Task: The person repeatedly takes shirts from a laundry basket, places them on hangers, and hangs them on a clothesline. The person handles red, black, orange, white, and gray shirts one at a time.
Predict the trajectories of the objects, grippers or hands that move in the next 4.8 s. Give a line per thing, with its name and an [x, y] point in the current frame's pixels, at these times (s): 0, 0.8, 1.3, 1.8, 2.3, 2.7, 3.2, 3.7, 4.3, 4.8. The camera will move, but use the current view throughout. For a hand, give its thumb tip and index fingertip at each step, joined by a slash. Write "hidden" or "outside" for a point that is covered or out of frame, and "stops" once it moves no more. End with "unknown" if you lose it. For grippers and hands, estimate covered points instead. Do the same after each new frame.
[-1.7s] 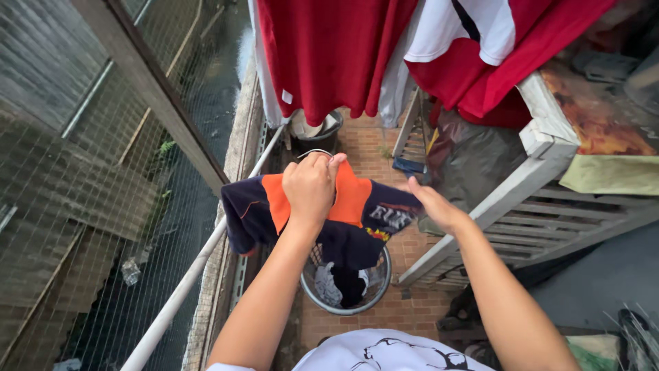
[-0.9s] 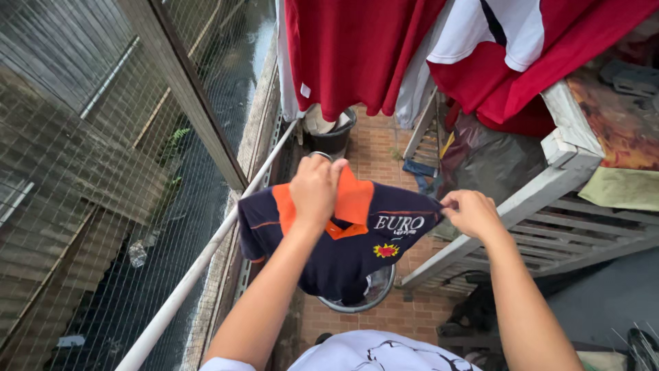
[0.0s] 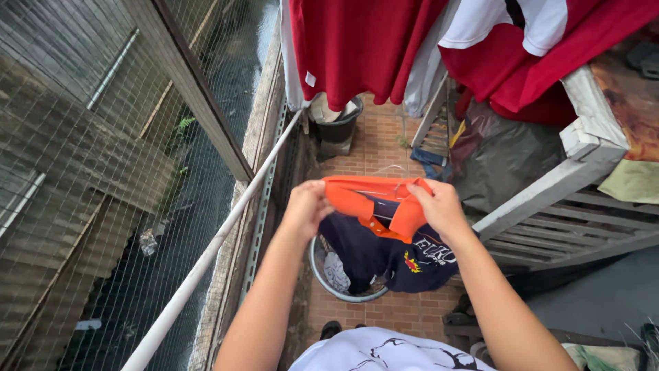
navy polo shirt with orange collar: [379, 237] [370, 234] [365, 226] [368, 213] [365, 232] [348, 219] [334, 183] [325, 217] [351, 150] [382, 139]
white wire hanger: [387, 173] [416, 167] [443, 159] [464, 145] [404, 142] [358, 102] [297, 59] [348, 96] [396, 73] [489, 22]
left hand: [324, 180]/[331, 182] [325, 196]/[311, 158] [293, 188]/[292, 184] [283, 185]/[278, 164] [354, 185]/[335, 182] [309, 154]/[293, 158] [263, 127]/[249, 138] [300, 143]/[284, 146] [257, 178]/[197, 185] [226, 144]/[232, 141]
right hand: [411, 185]/[405, 189] [423, 189]/[418, 183] [441, 188]/[439, 184] [449, 174]/[447, 166] [416, 181]/[412, 167] [466, 181]/[470, 176] [437, 187]/[453, 160] [418, 142]/[410, 124] outside outside

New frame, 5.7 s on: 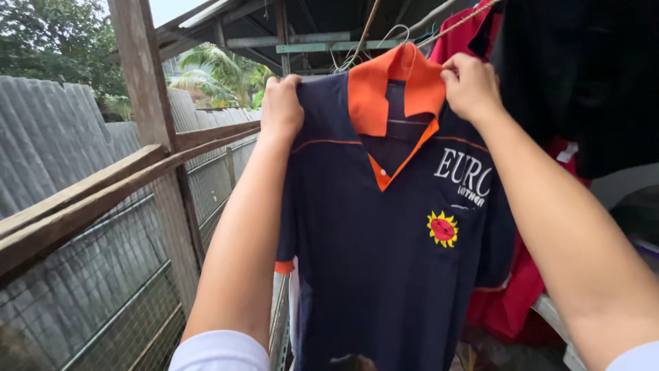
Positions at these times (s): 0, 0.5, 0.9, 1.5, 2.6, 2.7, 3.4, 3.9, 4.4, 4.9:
navy polo shirt with orange collar: [386, 216] [389, 205] [397, 202] hidden [394, 262] [392, 262] [363, 259] [367, 343] stops
white wire hanger: [402, 41] [406, 20] [410, 22] hidden hidden hidden hidden hidden hidden hidden
left hand: [289, 98]/[298, 77] [283, 80]/[291, 58] [291, 80]/[298, 62] [282, 150]/[265, 131] [310, 292]/[309, 285] [317, 307]/[315, 300] [291, 340]/[282, 331] outside outside outside
right hand: [444, 71]/[444, 67] [448, 41]/[450, 39] [453, 36]/[454, 34] unknown

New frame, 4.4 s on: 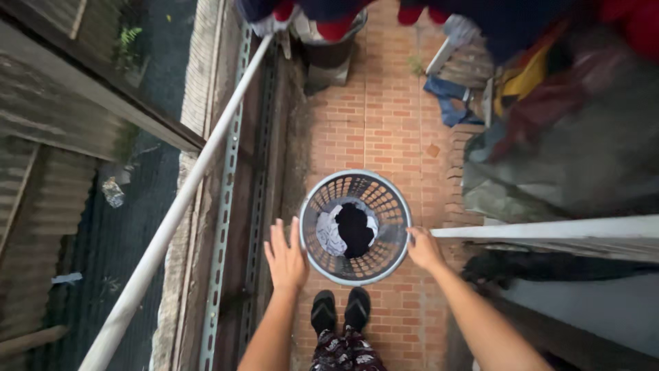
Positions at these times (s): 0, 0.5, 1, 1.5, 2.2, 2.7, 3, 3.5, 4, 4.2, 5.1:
white T-shirt with striped sleeves: [329, 231] [329, 231] [329, 231] [328, 223] [337, 222] [356, 257] [379, 278] [512, 304] [440, 340] [413, 333] [465, 341]
left hand: [304, 248]/[292, 218] [321, 273]/[322, 243] [327, 266]/[326, 236] [324, 261]/[318, 226] [340, 260]/[333, 227] [363, 286]/[362, 259] [368, 283]/[368, 264] [357, 257]/[361, 246] [429, 297]/[412, 293] [460, 340]/[451, 331] [467, 267]/[476, 264]
right hand: [409, 240]/[407, 227] [388, 268]/[383, 258] [359, 262]/[352, 256] [354, 254]/[351, 245] [349, 262]/[351, 268] [396, 295]/[386, 292] [448, 301]/[432, 299] outside [436, 325]/[437, 302] [432, 322]/[459, 287] [518, 312]/[513, 291]

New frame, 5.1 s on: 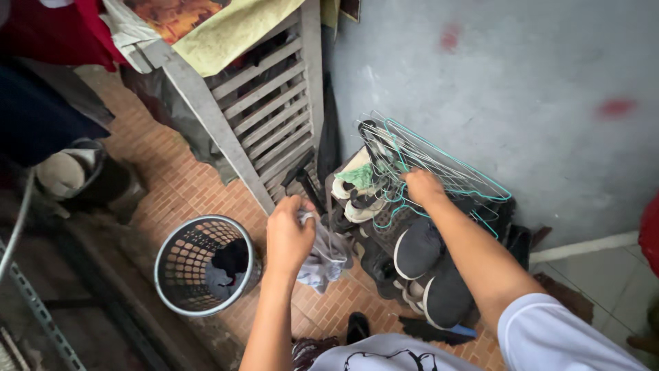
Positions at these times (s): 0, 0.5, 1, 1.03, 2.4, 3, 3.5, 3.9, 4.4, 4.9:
white T-shirt with striped sleeves: [323, 256] [309, 261] [311, 256] [311, 257] [283, 251] [244, 268] [241, 253] [241, 248] [240, 248] [247, 243]
teal wire hanger: [438, 180] [438, 180] [438, 176] [438, 176] [289, 135] [211, 185] [219, 201] [191, 204] [162, 209] [122, 234]
left hand: [308, 216]/[307, 209] [299, 216]/[300, 209] [294, 215]/[295, 208] [294, 215]/[295, 208] [264, 194]/[260, 210] [197, 201]/[212, 221] [141, 244]/[156, 267] [130, 248]/[144, 261] [133, 261]/[143, 278] [156, 259]/[154, 266]
right hand: [416, 186]/[402, 180] [413, 184]/[408, 178] [418, 184]/[412, 183] [418, 185]/[412, 183] [347, 99]/[346, 130] [274, 150]/[287, 159] [264, 154]/[289, 163] [248, 147]/[272, 151] [227, 149]/[247, 147] [199, 162]/[228, 154]

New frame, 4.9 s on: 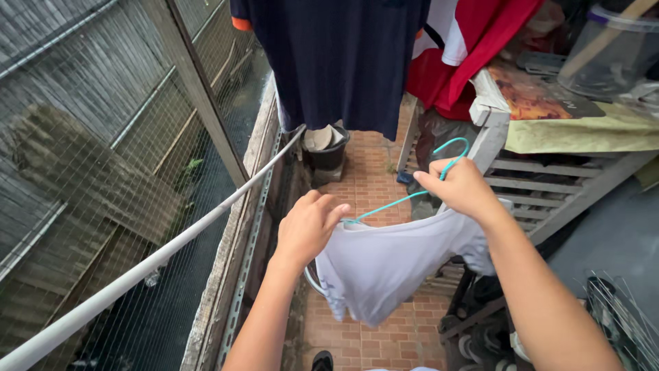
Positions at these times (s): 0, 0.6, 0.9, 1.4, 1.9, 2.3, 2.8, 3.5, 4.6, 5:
white T-shirt with striped sleeves: [396, 260] [397, 266] [372, 270] [357, 258] [353, 253] [355, 264] [355, 272] [387, 253] [380, 41] [362, 58]
teal wire hanger: [422, 193] [406, 201] [377, 192] [354, 191] [353, 199] [321, 192] [326, 197] [390, 151] outside outside
left hand: [345, 210]/[334, 212] [344, 201]/[332, 205] [397, 210]/[370, 189] [366, 188]/[347, 202] [357, 202]/[341, 210] [329, 190]/[313, 203] [338, 194]/[322, 207] [305, 185]/[304, 173] outside outside
right hand: [420, 179]/[443, 192] [389, 193]/[410, 202] [378, 174]/[375, 184] [431, 224]/[428, 222] [436, 213]/[438, 212] [435, 250]/[431, 250] [446, 254]/[445, 242] [474, 187]/[474, 185] outside outside

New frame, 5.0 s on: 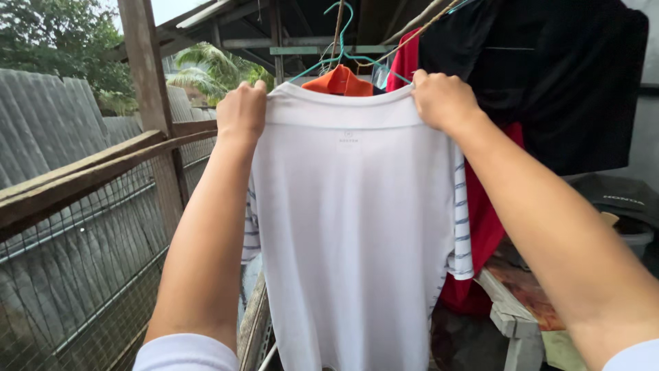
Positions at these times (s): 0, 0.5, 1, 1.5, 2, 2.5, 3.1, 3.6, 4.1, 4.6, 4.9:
white T-shirt with striped sleeves: [350, 227] [347, 237] [350, 231] [342, 222] [323, 195] stops
teal wire hanger: [343, 55] [341, 71] [340, 70] [335, 70] hidden hidden hidden hidden hidden hidden hidden
left hand: [254, 98]/[258, 94] [256, 117]/[260, 113] [286, 132]/[269, 99] [294, 134]/[274, 97] [299, 208]/[296, 174] [303, 297]/[298, 266] outside outside outside outside outside
right hand: [413, 92]/[424, 87] [409, 109]/[417, 105] [424, 112]/[412, 98] [410, 120]/[398, 85] [384, 182]/[364, 156] [377, 269]/[359, 245] outside outside outside outside outside

